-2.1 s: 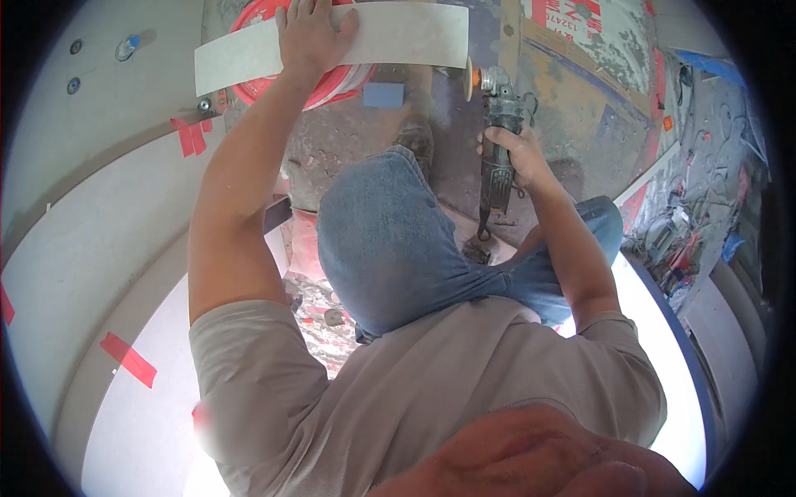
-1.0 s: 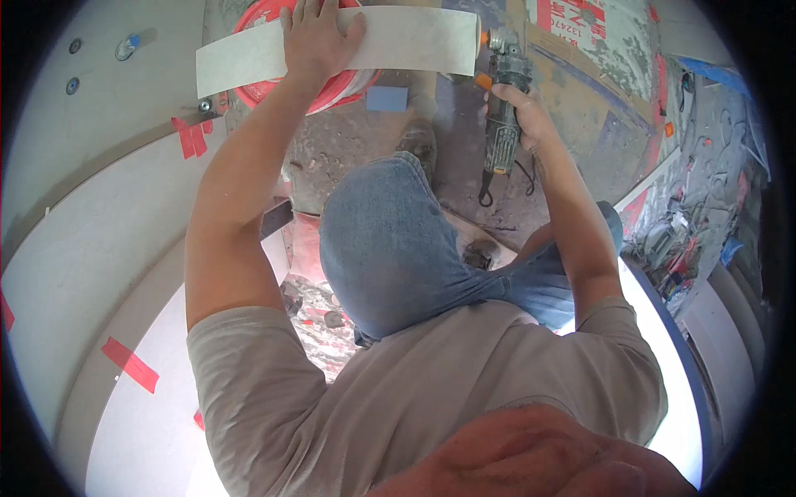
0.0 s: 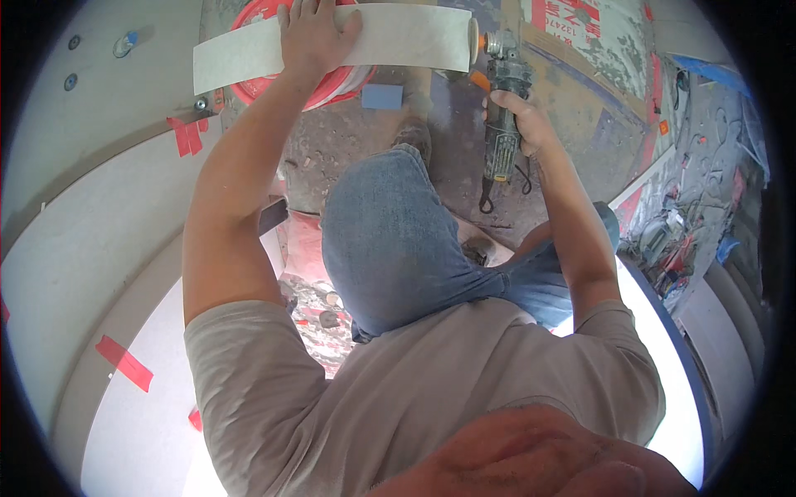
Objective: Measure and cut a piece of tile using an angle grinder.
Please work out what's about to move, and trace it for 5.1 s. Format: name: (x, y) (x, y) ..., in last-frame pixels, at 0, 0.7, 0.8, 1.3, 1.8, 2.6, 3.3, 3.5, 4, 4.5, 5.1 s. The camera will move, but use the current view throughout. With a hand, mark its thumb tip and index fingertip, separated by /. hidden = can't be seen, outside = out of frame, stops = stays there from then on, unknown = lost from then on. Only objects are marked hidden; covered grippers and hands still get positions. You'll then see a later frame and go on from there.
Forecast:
angle grinder: (504, 106) (504, 136) (502, 140) (503, 136) (497, 139) (498, 89) (496, 104) (495, 93) (494, 97) (498, 83) (503, 93)
right hand: (495, 97)/(492, 97) (492, 131)/(490, 127) (492, 133)/(491, 129) (493, 129)/(489, 124) (489, 132)/(486, 129) (489, 81)/(488, 83) (487, 93)/(487, 92) (488, 82)/(486, 83) (486, 85)/(484, 85) (491, 70)/(486, 73) (497, 80)/(489, 87)

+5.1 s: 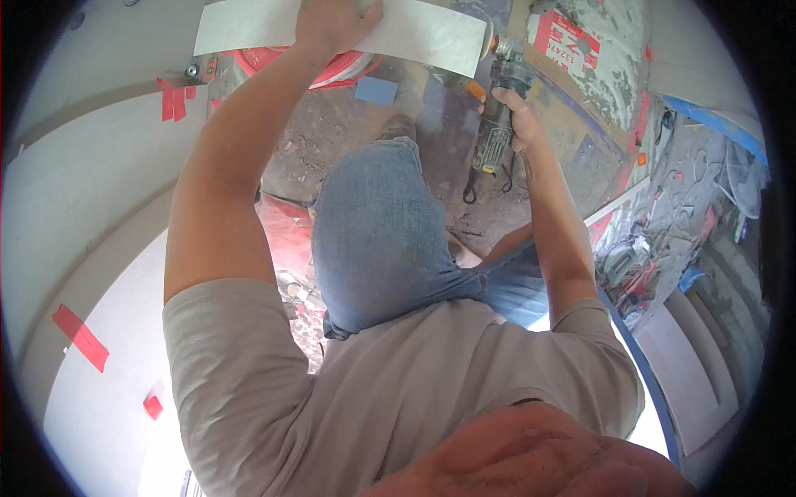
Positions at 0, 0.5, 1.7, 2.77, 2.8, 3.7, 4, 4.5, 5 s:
angle grinder: (500, 106) (504, 112) (483, 151) (493, 124) (494, 126) (494, 106) (499, 110) (500, 129) (495, 167)
left hand: (380, 10)/outside (378, 8)/outside (378, 8)/outside (376, 6)/outside (376, 6)/outside (375, 6)/outside (376, 7)/outside (378, 6)/outside (430, 41)/(425, 13)
right hand: (497, 91)/(487, 97) (496, 96)/(490, 98) (479, 139)/(469, 143) (488, 112)/(481, 111) (487, 115)/(481, 115) (490, 91)/(481, 91) (494, 92)/(485, 94) (491, 111)/(482, 114) (495, 151)/(492, 150)

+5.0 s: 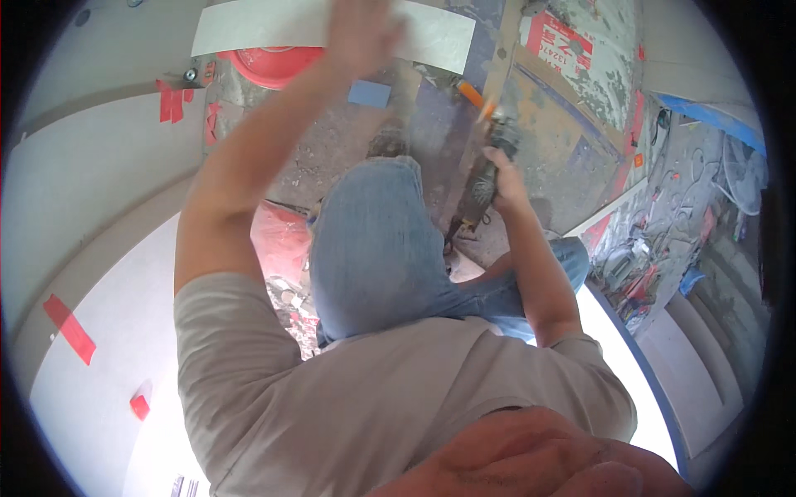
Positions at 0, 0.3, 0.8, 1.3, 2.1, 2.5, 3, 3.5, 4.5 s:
long light-grey tile strip: (333, 21) (333, 21) (333, 21) (333, 21) outside hidden hidden outside outside
angle grinder: (489, 168) (543, 150) (546, 159) (535, 168) (622, 152) hidden hidden hidden hidden
left hand: (420, 38)/(415, 11) (507, 199)/(524, 183) (530, 197)/(519, 159) (409, 74)/(432, 49) unknown
right hand: (488, 151)/(486, 151) (550, 134)/(541, 131) (569, 154)/(553, 138) (536, 151)/(542, 157) (651, 239)/(645, 218) unknown

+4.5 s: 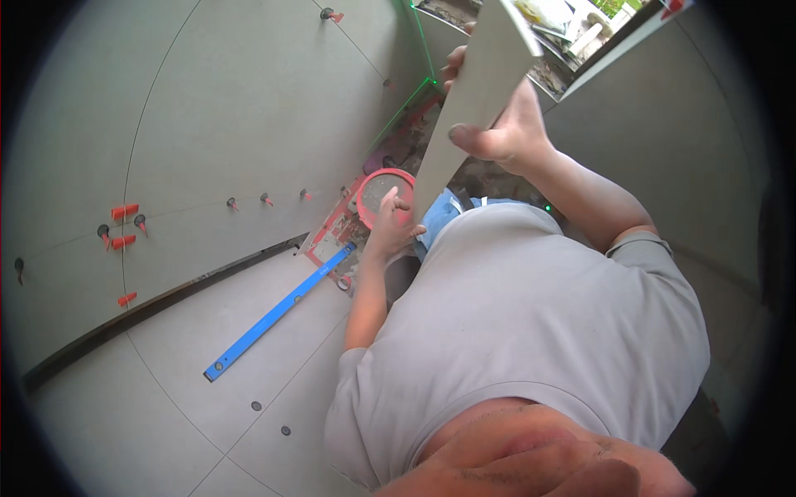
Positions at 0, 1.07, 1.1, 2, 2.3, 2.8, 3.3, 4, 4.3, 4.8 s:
long light-grey tile strip: (475, 99) (519, 40) (520, 40) (503, 47) (503, 50) (498, 54) stops
left hand: (423, 230)/(409, 208) (424, 21)/(433, 24) (423, 21)/(433, 24) (419, 22)/(426, 26) (417, 21)/(423, 27) (417, 18)/(419, 28) (415, 19)/(416, 29) (422, 19)/(419, 29) stops
right hand: (455, 136)/(468, 39) (551, 39)/(561, 40) (551, 42)/(559, 43) (549, 74)/(547, 73) (548, 81)/(544, 80) (545, 87)/(538, 86) (549, 96)/(535, 89) (540, 91)/(528, 94) (539, 92)/(529, 98) (537, 91)/(529, 105)

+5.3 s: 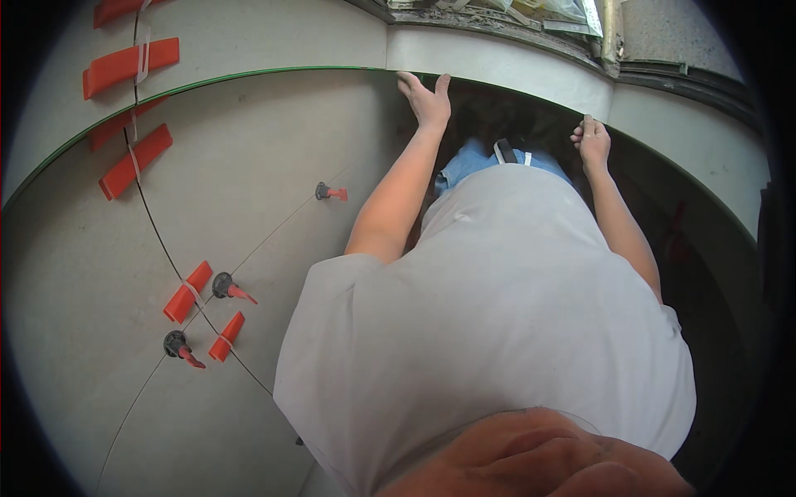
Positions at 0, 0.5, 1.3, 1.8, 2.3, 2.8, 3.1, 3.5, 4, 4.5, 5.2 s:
long light-grey tile strip: (504, 63) (501, 61) (488, 47) (488, 47) (499, 61) (505, 67) (506, 68) (505, 67) (518, 68) (596, 114) (600, 257)
left hand: (449, 78)/(396, 73) (448, 73)/(396, 74) (445, 142)/(444, 150) (432, 121)/(434, 123) (421, 62)/(426, 73) (424, 68)/(430, 81) (423, 68)/(429, 79) (426, 63)/(430, 74) (424, 65)/(428, 72) (454, 78)/(469, 85) (395, 31)/(405, 31)
right hand: (585, 115)/(578, 126) (587, 112)/(579, 121) (590, 167)/(591, 174) (572, 174)/(572, 181) (573, 114)/(565, 118) (581, 113)/(572, 119) (581, 112)/(575, 117) (582, 109)/(580, 114) (593, 118)/(590, 118) (658, 211)/(670, 189) (599, 265)/(607, 246)

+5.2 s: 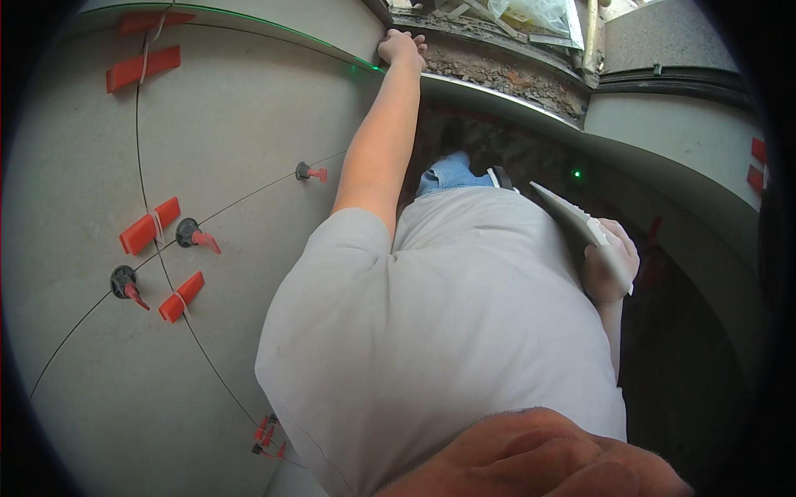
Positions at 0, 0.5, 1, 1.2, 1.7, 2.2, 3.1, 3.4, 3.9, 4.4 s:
left hand: (393, 34)/(402, 35) (395, 31)/(404, 34) (400, 36)/(404, 38) (401, 31)/(408, 34) (400, 31)/(411, 37) (408, 33)/(411, 35) (423, 38)/(418, 43) (407, 32)/(399, 39) (416, 39)/(412, 36) (419, 34)/(405, 38)
right hand: (587, 243)/(593, 226) (590, 248)/(594, 242) unknown

